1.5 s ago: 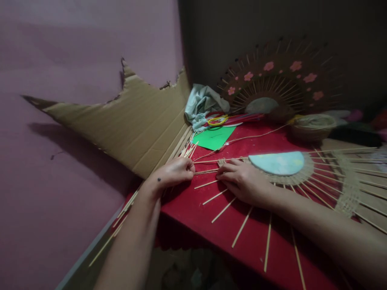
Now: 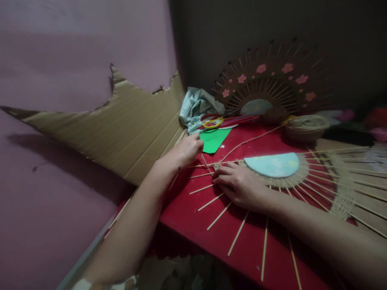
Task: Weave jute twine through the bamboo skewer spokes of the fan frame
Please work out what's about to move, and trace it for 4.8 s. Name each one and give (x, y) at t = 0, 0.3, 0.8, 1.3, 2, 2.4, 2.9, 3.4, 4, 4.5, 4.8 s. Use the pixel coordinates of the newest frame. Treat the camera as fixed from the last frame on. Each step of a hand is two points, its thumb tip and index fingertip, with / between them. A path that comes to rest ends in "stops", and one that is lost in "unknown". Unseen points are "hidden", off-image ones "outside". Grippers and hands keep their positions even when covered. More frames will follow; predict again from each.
strand of jute twine: (206, 162) (207, 166) (195, 171) (196, 171) (198, 170) (198, 168) (210, 157) (211, 155) (211, 158) stops
left hand: (200, 150)/(201, 153) (198, 160)/(195, 165) (184, 174)/(181, 173) (184, 170)/(182, 165) (185, 169)/(181, 173) (181, 162)/(181, 163) (206, 149)/(206, 148) (210, 145)/(209, 148) (204, 156)/(201, 157) (203, 158)/(200, 158) (206, 157)/(204, 156)
right hand: (221, 184)/(214, 187) (220, 183)/(214, 187) (220, 183)/(215, 187) (220, 184)/(215, 187) (220, 184)/(214, 187) (220, 184)/(215, 187) (223, 178)/(216, 180) (219, 180)/(211, 176) (217, 179)/(209, 176) (215, 166)/(213, 166) (215, 164)/(212, 164)

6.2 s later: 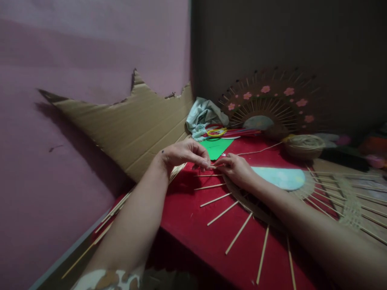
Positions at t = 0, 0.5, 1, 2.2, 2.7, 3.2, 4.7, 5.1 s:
strand of jute twine: (213, 167) (215, 163) (221, 162) (209, 162) (207, 165) (207, 182) (252, 168) (233, 182)
left hand: (209, 166)/(207, 168) (215, 161)/(209, 163) (220, 163)/(217, 166) (199, 182)/(193, 182) (197, 183)/(194, 184) (200, 183)/(197, 186) (235, 188)/(253, 176) (212, 159)/(213, 160)
right hand: (218, 166)/(215, 167) (220, 166)/(216, 168) (217, 170)/(216, 169) (226, 178)/(216, 183) (228, 176)/(215, 183) (228, 177)/(214, 176) (215, 188)/(210, 188) (233, 183)/(237, 193)

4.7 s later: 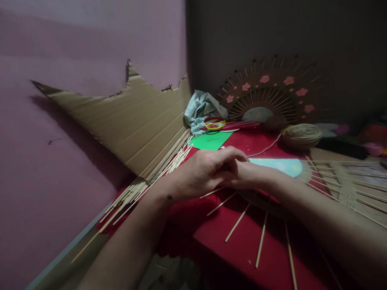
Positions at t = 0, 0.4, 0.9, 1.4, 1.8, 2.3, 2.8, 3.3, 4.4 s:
ball of jute twine: (301, 136) (301, 136) (301, 136) (301, 136) (301, 136) (301, 136) (301, 136) (301, 136) (283, 132)
strand of jute twine: (249, 157) (231, 172) (244, 178) (246, 180) (246, 180) (246, 181) (246, 182) (271, 149) (269, 153)
left hand: (232, 176)/(250, 164) (211, 151)/(212, 152) (212, 164)/(216, 165) (223, 165)/(223, 166) (224, 164)/(223, 165) (227, 164)/(227, 164) (223, 160)/(224, 161) (235, 184)/(235, 183) (234, 184)/(234, 182)
right hand: (214, 178)/(209, 178) (231, 173)/(235, 182) (254, 177)/(262, 195) (258, 180)/(263, 197) (258, 182)/(267, 200) (257, 184)/(266, 201) (258, 188)/(270, 205) (283, 155)/(272, 169) (273, 134)/(285, 125)

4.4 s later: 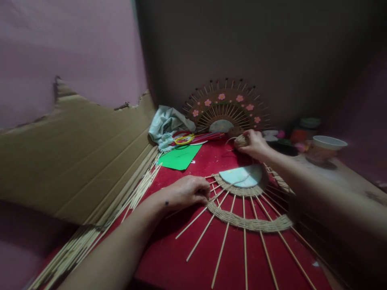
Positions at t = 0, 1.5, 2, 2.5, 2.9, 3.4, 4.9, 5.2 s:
ball of jute twine: (243, 143) (261, 133) (250, 138) (242, 142) (237, 149) stops
strand of jute twine: (236, 163) (222, 138) (211, 128) (209, 144) (196, 160) (189, 170) (216, 224) (215, 222)
left hand: (208, 203)/(207, 202) (202, 130)/(206, 129) (167, 128)/(173, 121) (207, 132)/(209, 126) (202, 147)/(212, 140) (177, 160)/(182, 160) (196, 196)/(196, 191) (190, 189)/(191, 185)
right hand: (235, 146)/(243, 136) (267, 120)/(259, 124) unknown

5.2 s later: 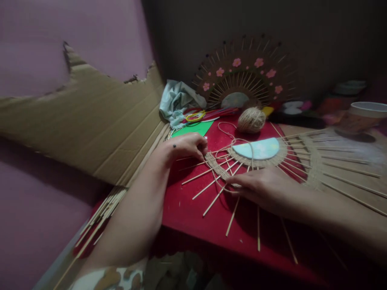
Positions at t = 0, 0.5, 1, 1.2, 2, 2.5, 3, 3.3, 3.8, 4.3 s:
strand of jute twine: (226, 189) (236, 191) (238, 191) (237, 191) (222, 203) (206, 210) (204, 211) (205, 212) (210, 215) (247, 184)
left hand: (202, 160)/(203, 157) (203, 159)/(203, 156) (219, 168)/(218, 168) (219, 159)/(217, 159) (222, 182)/(224, 181) (221, 184)/(223, 182) (221, 185)/(223, 183) (223, 188)/(222, 185) (225, 189)/(222, 188) (224, 174)/(223, 175)
right hand: (233, 189)/(229, 186) (250, 194)/(243, 199) (248, 192)/(248, 198) (248, 193)/(248, 200) (230, 210)/(226, 216) (217, 232)/(214, 234) (220, 240)/(214, 236) (222, 237)/(214, 227) (226, 225)/(221, 218) (272, 189)/(264, 197)

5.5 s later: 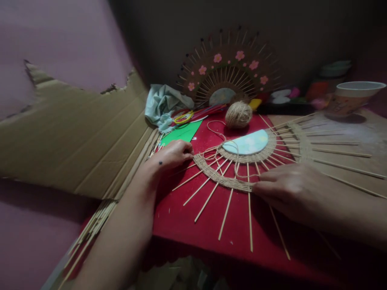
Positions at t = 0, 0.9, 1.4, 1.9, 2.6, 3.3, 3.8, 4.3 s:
strand of jute twine: (242, 180) (244, 195) (246, 206) (246, 225) (247, 232) (244, 240) (249, 213) (268, 188)
left hand: (193, 158)/(190, 161) (233, 183)/(232, 183) (239, 196)/(234, 189) (239, 195)/(231, 188) (239, 194)/(249, 201) (253, 206)/(244, 213) (241, 188)/(243, 190) (232, 189)/(232, 184)
right hand: (260, 187)/(267, 199) (260, 196)/(257, 202) (264, 210)/(273, 223) (271, 249)/(282, 266) (278, 289)/outside (275, 271)/(288, 284) (278, 195)/(283, 204) (286, 182)/(298, 188)

